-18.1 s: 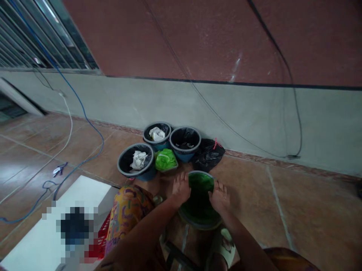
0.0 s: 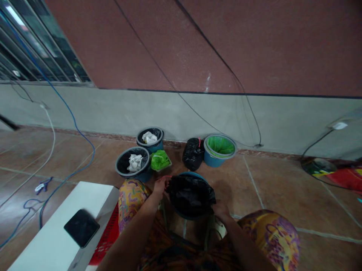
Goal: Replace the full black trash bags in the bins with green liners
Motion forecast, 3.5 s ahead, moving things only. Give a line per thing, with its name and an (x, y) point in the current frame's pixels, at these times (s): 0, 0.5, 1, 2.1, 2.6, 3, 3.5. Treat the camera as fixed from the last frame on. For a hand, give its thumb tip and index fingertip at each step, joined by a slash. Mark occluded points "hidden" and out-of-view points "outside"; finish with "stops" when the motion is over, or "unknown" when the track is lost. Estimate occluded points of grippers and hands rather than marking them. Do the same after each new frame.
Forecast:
left hand: (166, 178)/(170, 179) (167, 179)/(170, 179) (162, 179)/(164, 180) (180, 178)/(184, 177) (187, 180)/(196, 175) (192, 192)/(182, 176) (192, 193)/(190, 188)
right hand: (212, 205)/(213, 209) (212, 194)/(213, 200) (221, 198)/(223, 201) (203, 180)/(200, 177) (185, 188)/(184, 180) (188, 176)/(188, 183) (198, 167)/(197, 175)

